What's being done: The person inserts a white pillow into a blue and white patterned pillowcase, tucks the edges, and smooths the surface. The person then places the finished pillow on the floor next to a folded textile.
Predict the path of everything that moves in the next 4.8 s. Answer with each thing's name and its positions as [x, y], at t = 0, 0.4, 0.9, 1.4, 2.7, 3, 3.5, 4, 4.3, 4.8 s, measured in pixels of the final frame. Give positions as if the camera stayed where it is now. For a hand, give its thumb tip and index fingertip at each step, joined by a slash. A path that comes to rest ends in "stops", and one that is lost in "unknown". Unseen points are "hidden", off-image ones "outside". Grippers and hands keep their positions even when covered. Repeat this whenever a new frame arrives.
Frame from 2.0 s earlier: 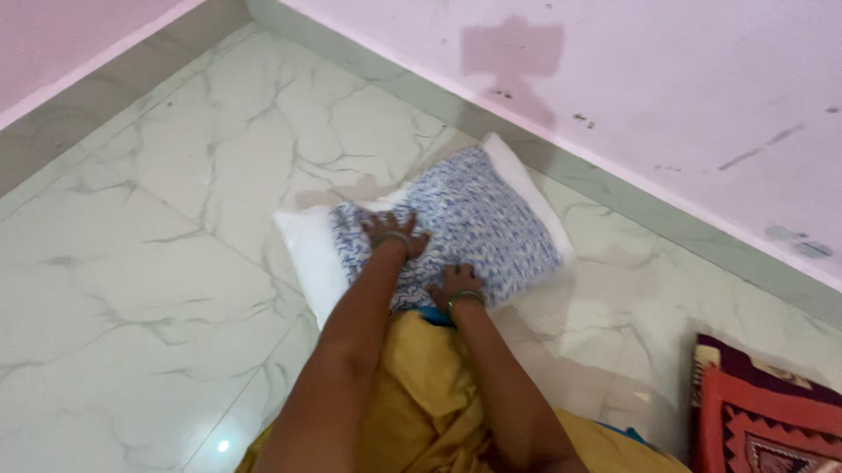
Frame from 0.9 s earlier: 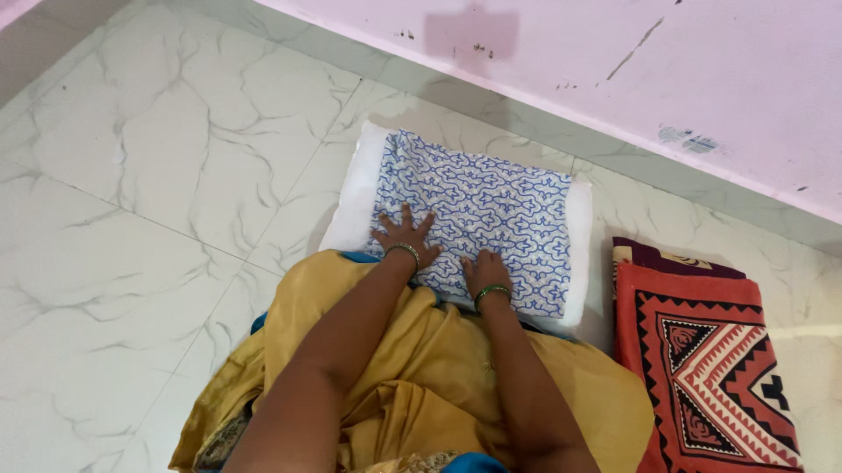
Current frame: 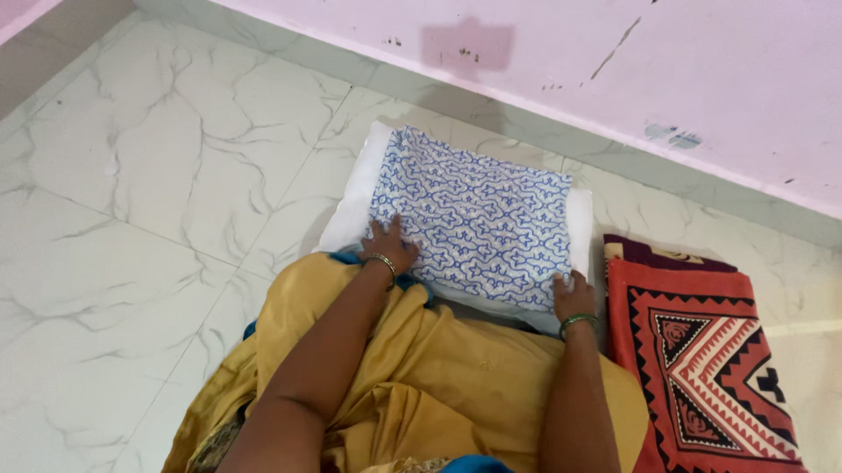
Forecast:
blue and white patterned pillowcase: [474, 221] [470, 218] [480, 220] [479, 219] [480, 229] [480, 233] [476, 239] [478, 236] [480, 237] [468, 261]
left hand: [418, 247]/[394, 214] [419, 245]/[400, 209] [422, 245]/[413, 208] [411, 233]/[391, 209] [415, 240]/[401, 240] [414, 233]/[402, 221] [431, 312]/[427, 315] [432, 248]/[414, 219] [438, 259]/[437, 252] [371, 250]/[394, 250]
right hand: [560, 278]/[578, 276] [594, 267]/[600, 288] [590, 260]/[578, 272] [560, 275]/[572, 277] [540, 326]/[531, 326] [535, 299]/[531, 298] [524, 301]/[521, 295] [541, 297]/[537, 289] [576, 285]/[576, 278] [560, 288]/[560, 285]

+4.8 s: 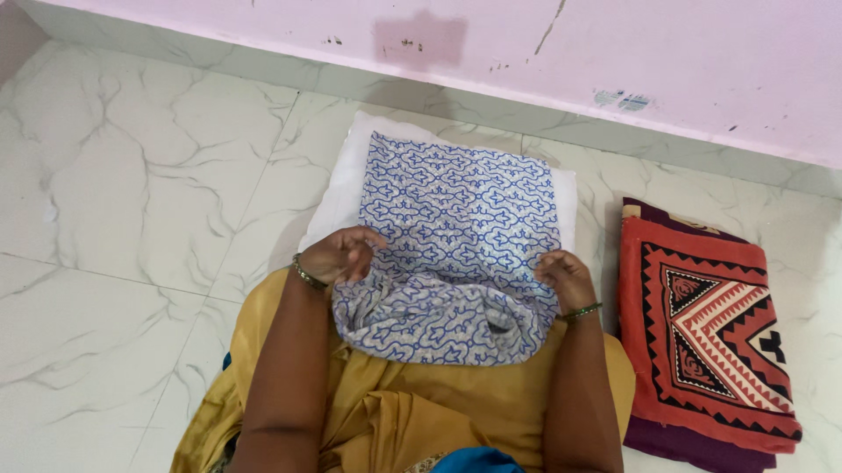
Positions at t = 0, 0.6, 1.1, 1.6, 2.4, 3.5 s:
white pillow: [445, 215] [445, 215] [445, 215] [444, 215] [453, 231] [465, 265]
blue and white patterned pillowcase: [454, 250] [456, 252] [458, 243] [420, 220] [397, 208] [413, 217]
left hand: [355, 252]/[378, 248] [397, 237]/[378, 215] [381, 205]/[380, 202] [363, 207]/[337, 184] [418, 269]/[393, 230] [407, 267]/[402, 236]
right hand: [547, 264]/[547, 261] [559, 261]/[567, 260] [548, 237]/[555, 227] [547, 241]/[573, 250] [550, 268]/[555, 271] [462, 382]/[480, 349]

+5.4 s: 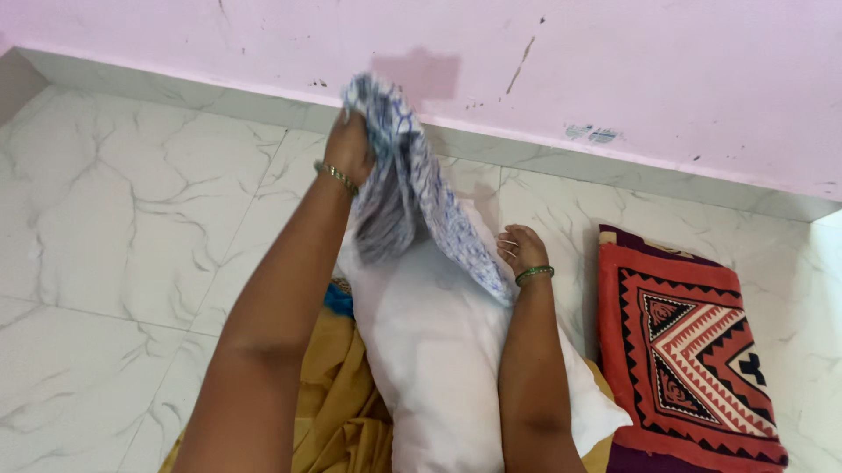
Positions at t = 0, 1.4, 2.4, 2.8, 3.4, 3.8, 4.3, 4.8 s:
white pillow: [454, 348] [454, 348] [454, 348] [454, 348] [452, 365] [508, 366] [498, 406] [498, 380]
blue and white patterned pillowcase: [408, 184] [437, 226] [458, 231] [446, 224] [448, 232] [489, 237] [447, 274] [437, 256]
left hand: [359, 130]/[368, 123] [457, 208]/[450, 201] [391, 225]/[387, 222] [396, 231]/[377, 227] [379, 271]/[375, 264] [405, 276]/[408, 264] [329, 243]/[335, 236] [352, 249]/[356, 244]
right hand: [514, 228]/[507, 227] [482, 238]/[480, 227] [545, 224]/[549, 221] [493, 239]/[505, 227] [470, 256]/[497, 254] [549, 272]/[570, 257] [538, 340]/[551, 334] [531, 305]/[544, 296]

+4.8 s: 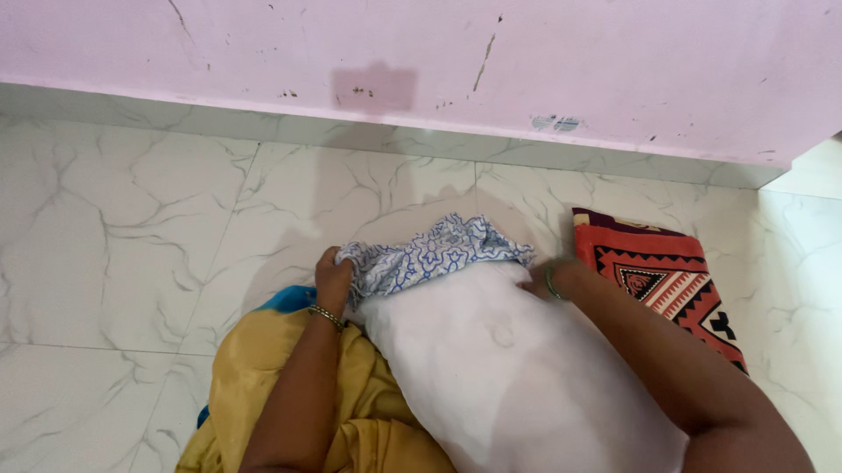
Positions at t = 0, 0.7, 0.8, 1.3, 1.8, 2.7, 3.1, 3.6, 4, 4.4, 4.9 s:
white pillow: [507, 368] [502, 361] [502, 363] [497, 395] [497, 373] stops
blue and white patterned pillowcase: [432, 256] [423, 252] [425, 253] [434, 280] [415, 266] [418, 231] [463, 225] [446, 240] [456, 244] [432, 264] [432, 247]
left hand: [348, 260]/[351, 254] [328, 257]/[337, 256] [326, 254]/[335, 252] [321, 253]/[334, 250] [339, 265]/[345, 260] [444, 212]/[435, 203] [458, 239]/[452, 228] [352, 230]/[349, 223] [346, 252]/[346, 248] [341, 249]/[352, 244] [336, 241]/[347, 226]
right hand: [528, 293]/[539, 283] [503, 254]/[520, 263] [502, 267]/[519, 273] [536, 355]/[547, 344] [500, 275]/[502, 254] [455, 232]/[464, 204] [473, 222]/[481, 201] [533, 217]/[540, 211] [548, 204]/[554, 191] [493, 260]/[505, 236] [523, 210]/[523, 202]

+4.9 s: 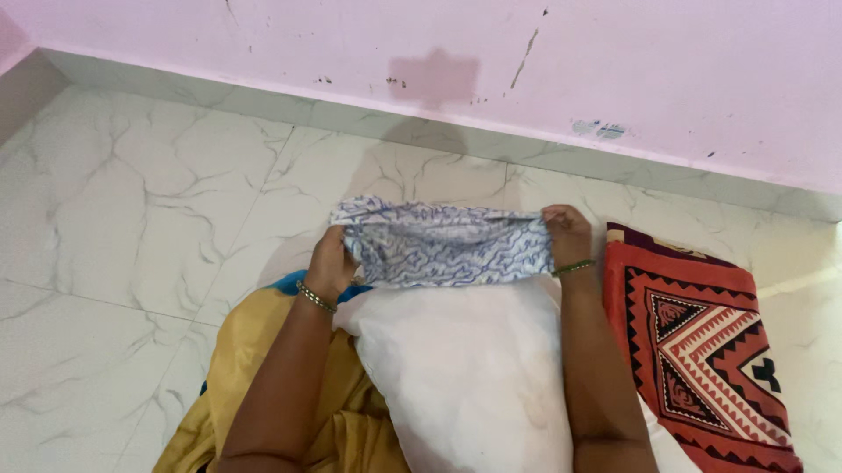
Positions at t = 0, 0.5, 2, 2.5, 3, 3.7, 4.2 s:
blue and white patterned pillowcase: [445, 243] [438, 253] [415, 229] [412, 234] [416, 236] stops
left hand: [345, 226]/[359, 211] [343, 240]/[348, 231] [440, 261]/[439, 231] [422, 245]/[425, 235] [425, 242]/[427, 239] [446, 261]/[441, 252] [439, 246]/[440, 241]
right hand: [548, 214]/[549, 205] [537, 244]/[536, 236] [450, 245]/[447, 242] [459, 242]/[458, 239] [467, 252]/[470, 236] [518, 243]/[516, 245] [497, 252]/[497, 255]

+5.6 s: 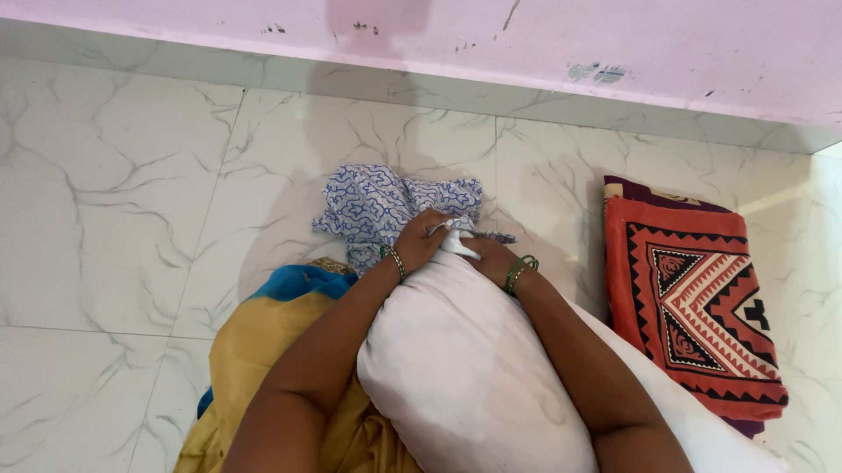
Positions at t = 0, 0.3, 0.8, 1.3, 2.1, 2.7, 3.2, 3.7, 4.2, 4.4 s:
blue and white patterned pillowcase: [395, 210] [395, 212] [396, 211] [398, 211] [398, 214] [419, 215] stops
left hand: [447, 229]/[451, 220] [449, 230]/[454, 221] [456, 235]/[466, 226] [452, 235]/[463, 223] [450, 263]/[456, 240] [363, 245]/[368, 231] [356, 251]/[358, 240] [390, 262]/[389, 252] stops
right hand: [460, 260]/[455, 247] [461, 256]/[459, 237] [463, 255]/[457, 243] [460, 249]/[473, 248] [472, 235]/[477, 222] [505, 217]/[513, 209] [511, 219]/[516, 209] [517, 228]/[520, 220] [499, 223]/[498, 209] [418, 283]/[415, 263]

